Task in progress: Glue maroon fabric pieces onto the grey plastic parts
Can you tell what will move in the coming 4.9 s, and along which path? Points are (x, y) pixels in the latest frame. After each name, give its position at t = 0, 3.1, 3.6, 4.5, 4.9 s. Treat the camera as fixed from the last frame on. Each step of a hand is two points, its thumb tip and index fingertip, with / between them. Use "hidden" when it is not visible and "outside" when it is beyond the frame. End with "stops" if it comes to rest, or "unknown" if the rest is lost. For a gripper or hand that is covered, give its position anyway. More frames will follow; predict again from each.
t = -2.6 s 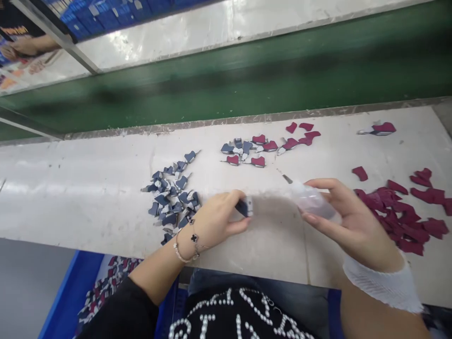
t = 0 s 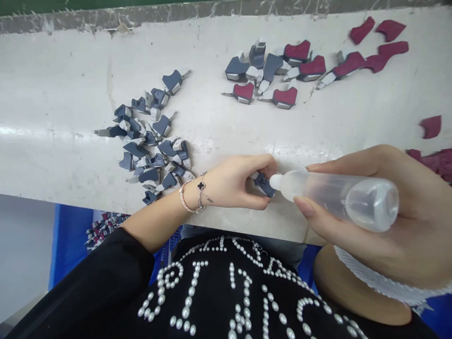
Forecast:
clear glue bottle: (339, 197) hidden hidden (421, 189) (316, 148)
left hand: (263, 198)/(273, 183) (262, 198)/(272, 185) (261, 196)/(270, 183) (266, 198)/(270, 182) (275, 201)/(267, 184)

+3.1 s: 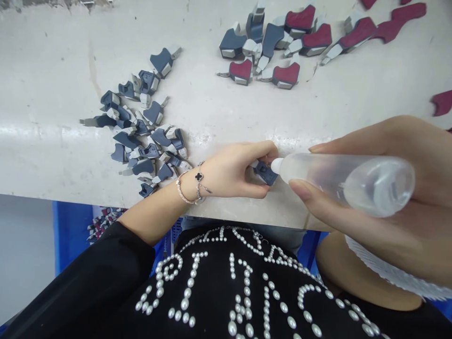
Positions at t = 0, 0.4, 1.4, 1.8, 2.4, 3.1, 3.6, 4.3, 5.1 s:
clear glue bottle: hidden hidden (440, 164) (319, 128) (313, 138) stops
grey plastic part: (264, 171) (266, 171) (270, 169) (274, 174) (279, 176) (282, 204) (282, 197) (285, 214) (287, 199)
maroon fabric piece: (442, 103) (442, 103) (442, 103) (442, 103) outside (287, 208) (285, 193) (289, 211) (287, 197)
left hand: (262, 185)/(272, 171) (261, 184)/(271, 169) (266, 185)/(270, 168) (275, 188)/(267, 170) (287, 192)/(273, 165) (291, 210)/(277, 194) (290, 204)/(283, 191) (296, 221)/(291, 209) (295, 212)/(285, 200)

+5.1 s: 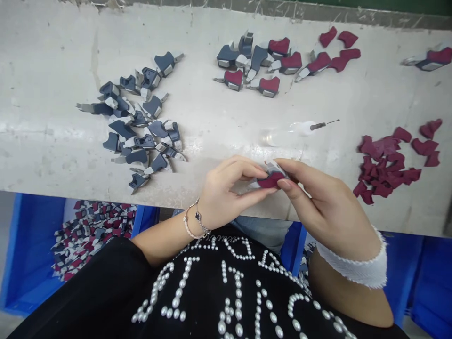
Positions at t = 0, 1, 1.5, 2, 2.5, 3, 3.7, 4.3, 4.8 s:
clear glue bottle: (290, 133) (290, 133) (290, 133) (290, 133) (290, 133) (290, 133) (290, 129) (334, 143) hidden
grey plastic part: (270, 176) (274, 182) (274, 197) (276, 192) (273, 188) (360, 132) (290, 86) stops
maroon fabric piece: (270, 180) (270, 190) (271, 191) (272, 193) (273, 194) (362, 132) (293, 84) stops
grey plastic part: (166, 63) (166, 63) (166, 63) (166, 63) (166, 63) (166, 63) (166, 63) (164, 54) (257, 150)
left hand: (277, 193)/(269, 182) (275, 199)/(268, 169) (263, 203)/(263, 189) (277, 204)/(268, 170) (277, 202)/(263, 169) (195, 120)/(228, 125) (220, 137)/(224, 148) (177, 55)/(174, 43) (260, 140)/(261, 139)
right hand: (280, 181)/(268, 163) (279, 187)/(269, 180) (284, 207)/(270, 191) (286, 198)/(272, 186) (285, 190)/(258, 178) (358, 139)/(341, 142) (270, 141)/(265, 127) (329, 144)/(297, 128) unknown

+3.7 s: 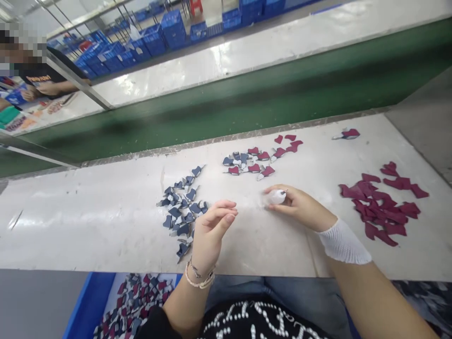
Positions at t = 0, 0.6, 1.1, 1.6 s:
clear glue bottle: (275, 197) (294, 206) hidden hidden
grey plastic part: (197, 170) (197, 167) (260, 213) (261, 208)
left hand: (233, 212)/(237, 217) (205, 168)/(203, 163) (254, 210)/(261, 205) (268, 223)/(264, 205)
right hand: (267, 205)/(264, 194) (295, 206)/(280, 195) unknown

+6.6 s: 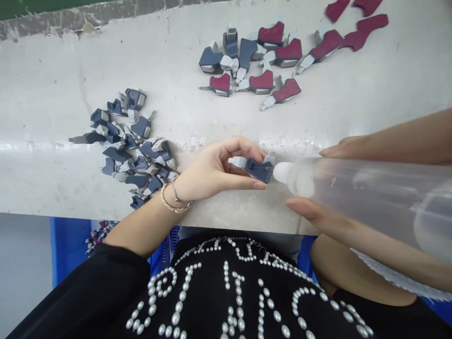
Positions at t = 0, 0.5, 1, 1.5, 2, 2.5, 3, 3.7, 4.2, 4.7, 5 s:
grey plastic part: (258, 169) (254, 175) (249, 181) (255, 175) (263, 200) (275, 183) (268, 174) (267, 176) (264, 181) (267, 169) (262, 177)
maroon fabric piece: hidden hidden hidden (403, 138) (359, 165) (296, 205) (354, 177) (406, 86) (374, 11) stops
maroon fabric piece: hidden hidden hidden hidden hidden hidden hidden hidden hidden (418, 122) outside
left hand: (269, 187)/(261, 163) (260, 202)/(257, 165) (254, 213)/(270, 146) (268, 192)/(252, 170) (276, 224)/(259, 196) (275, 195)/(277, 180) (272, 186)/(267, 170) (272, 186)/(266, 172) (267, 185)/(262, 174) (284, 185)/(261, 165) (279, 181)/(259, 165)

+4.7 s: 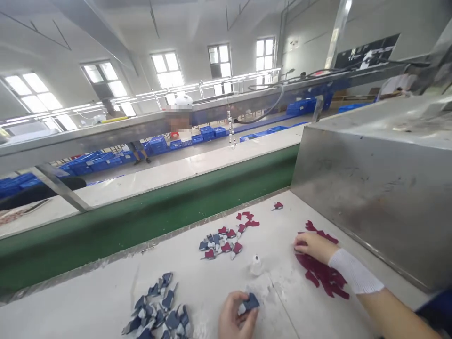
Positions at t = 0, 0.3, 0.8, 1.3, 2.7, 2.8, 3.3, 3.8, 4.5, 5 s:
grey plastic part: (250, 302) (252, 312) (253, 310) (254, 312) (250, 305) (250, 305) (251, 307) (255, 316) (257, 306) (262, 321)
maroon fabric piece: (299, 247) (296, 258) (290, 300) (272, 321) (251, 306) (252, 305) (253, 307) (259, 318) (259, 313) hidden
left hand: (259, 308)/(248, 303) (259, 309)/(248, 304) (258, 316)/(252, 308) (259, 317)/(252, 310) (258, 316)/(250, 303) (258, 315)/(250, 302) (261, 320)/(252, 307) (266, 331)/(257, 314) (265, 328)/(252, 299) (271, 336)/(262, 337)
right hand: (290, 247)/(291, 246) (292, 251)/(290, 261) (287, 293)/(288, 301) (268, 311)/(267, 314) (250, 303)/(258, 304) (252, 301)/(259, 304) (254, 300)/(263, 304) (252, 303)/(261, 319) (262, 310)/(255, 307) (268, 325)/(250, 321)

